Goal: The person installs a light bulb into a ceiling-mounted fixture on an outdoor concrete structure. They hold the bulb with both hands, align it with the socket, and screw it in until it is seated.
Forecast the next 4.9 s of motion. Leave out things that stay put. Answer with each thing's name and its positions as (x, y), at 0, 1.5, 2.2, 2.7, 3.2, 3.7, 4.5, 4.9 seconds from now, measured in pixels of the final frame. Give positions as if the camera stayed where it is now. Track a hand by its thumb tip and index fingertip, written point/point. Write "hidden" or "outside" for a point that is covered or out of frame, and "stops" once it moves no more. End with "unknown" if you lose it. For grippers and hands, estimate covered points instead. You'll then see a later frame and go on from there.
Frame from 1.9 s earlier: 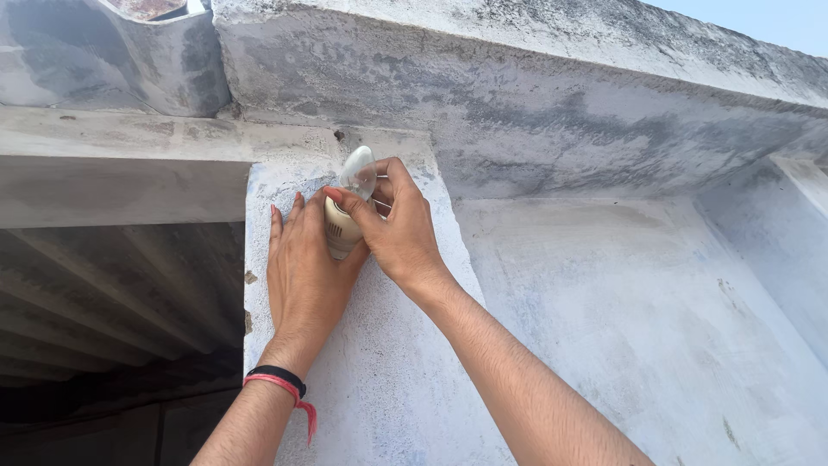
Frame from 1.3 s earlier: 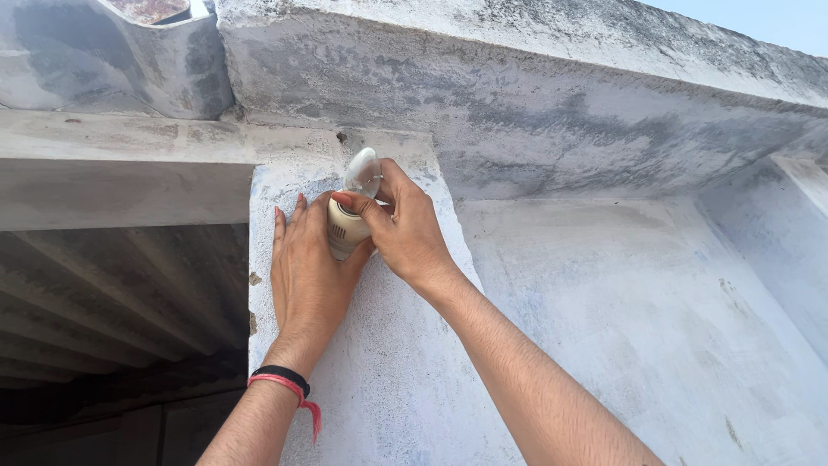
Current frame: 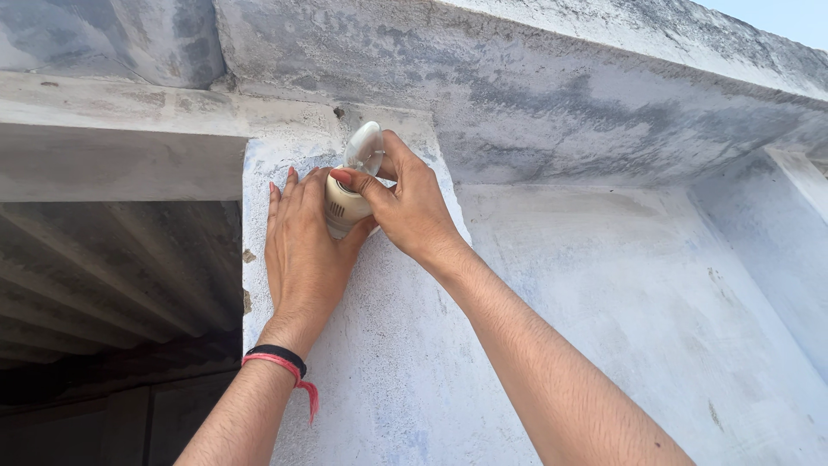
left hand: (377, 220)/(327, 175) (364, 229)/(329, 178) (354, 242)/(324, 134) (367, 200)/(344, 142) (379, 185)/(353, 135) (372, 177)/(353, 136) (370, 174)/(355, 143) (369, 174)/(350, 143)
right hand: (345, 169)/(358, 145) (333, 218)/(364, 175) (325, 222)/(368, 177) (331, 219)/(365, 173) (340, 216)/(369, 176) (341, 220)/(373, 173) (347, 219)/(368, 176) (349, 218)/(367, 178)

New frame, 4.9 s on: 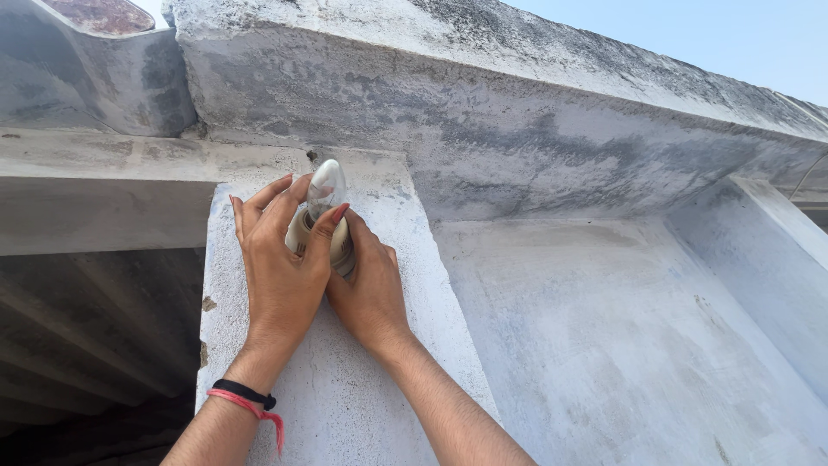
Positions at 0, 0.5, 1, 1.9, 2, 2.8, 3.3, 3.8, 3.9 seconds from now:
left hand: (337, 214)/(318, 185) (337, 216)/(315, 180) (337, 216)/(317, 184) (337, 217)/(312, 182) (341, 215)/(310, 169) (343, 214)/(312, 187) (341, 214)/(313, 168) (337, 215)/(317, 186) (337, 216)/(315, 186)

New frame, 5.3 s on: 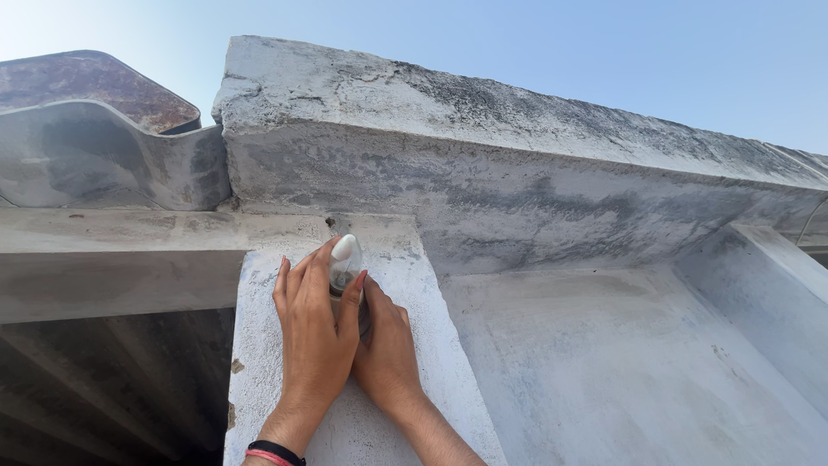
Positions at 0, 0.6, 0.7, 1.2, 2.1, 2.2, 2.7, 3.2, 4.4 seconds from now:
left hand: (357, 279)/(337, 247) (359, 278)/(331, 255) (360, 278)/(331, 255) (354, 279)/(330, 239) (360, 279)/(329, 252) (362, 278)/(329, 252) (367, 277)/(319, 254) (359, 278)/(326, 258) (358, 278)/(328, 261)

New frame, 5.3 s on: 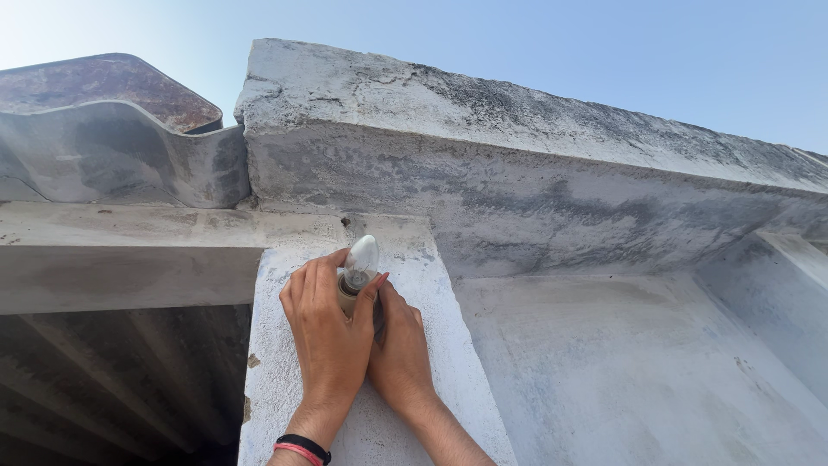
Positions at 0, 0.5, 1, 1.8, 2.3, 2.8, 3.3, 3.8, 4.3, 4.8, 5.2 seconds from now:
left hand: (379, 279)/(351, 261) (371, 283)/(346, 256) (371, 287)/(341, 244) (381, 280)/(347, 269) (375, 281)/(348, 243) (380, 278)/(351, 261) (382, 278)/(349, 262) (374, 283)/(345, 241) (374, 281)/(354, 259) stops

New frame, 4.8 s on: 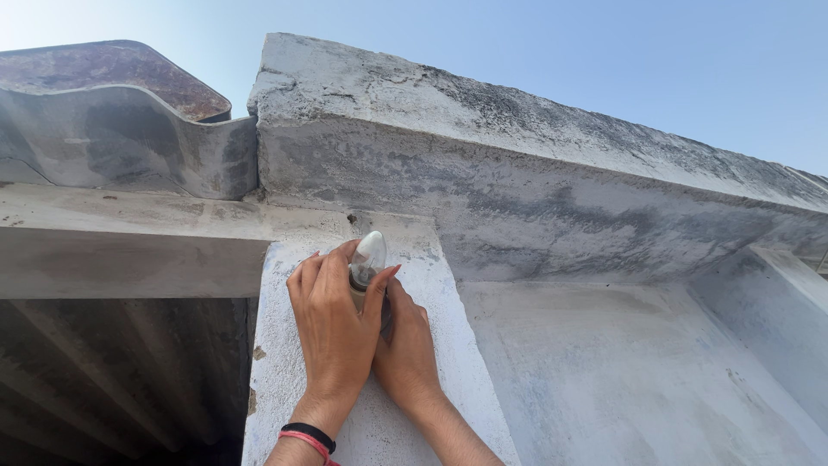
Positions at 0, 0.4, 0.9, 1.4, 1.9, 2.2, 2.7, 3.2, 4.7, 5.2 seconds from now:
left hand: (393, 273)/(356, 251) (396, 275)/(359, 249) (386, 274)/(352, 226) (392, 271)/(361, 251) (389, 265)/(358, 238) (391, 266)/(356, 236) (393, 264)/(359, 235) (392, 264)/(358, 236) (381, 257)/(359, 231) (380, 259)/(358, 231)
right hand: (361, 317)/(375, 296) (362, 317)/(372, 297) (367, 315)/(377, 295) (364, 317)/(381, 285) (364, 304)/(372, 282) (363, 303)/(372, 284) (365, 301)/(374, 277) (361, 301)/(372, 280) (363, 299)/(377, 261) (360, 303)/(378, 263)

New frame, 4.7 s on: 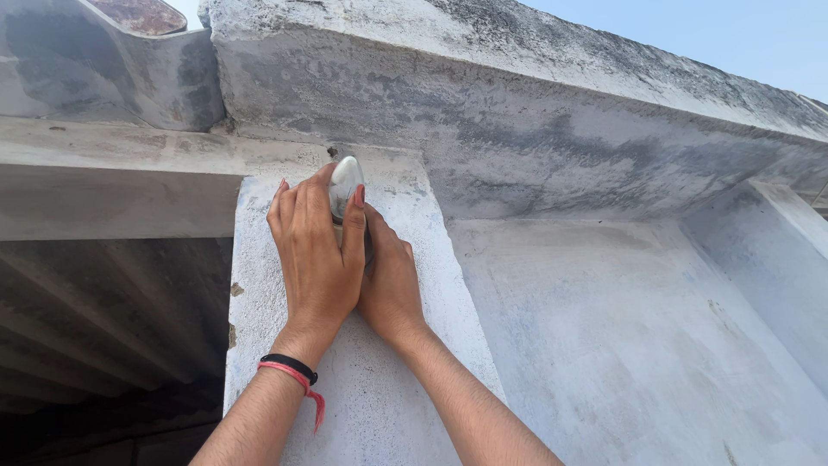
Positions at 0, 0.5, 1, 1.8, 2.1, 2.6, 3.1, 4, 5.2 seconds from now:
left hand: (359, 198)/(335, 171) (357, 201)/(333, 171) (356, 203)/(333, 183) (368, 204)/(333, 186) (379, 208)/(331, 175) (369, 207)/(331, 186) (361, 208)/(334, 182) (370, 207)/(334, 190) (372, 212)/(329, 192)
right hand: (342, 245)/(356, 206) (339, 250)/(357, 208) (341, 253)/(362, 209) (342, 255)/(362, 211) (344, 251)/(353, 227) (348, 255)/(364, 216) (346, 252)/(362, 221) stops

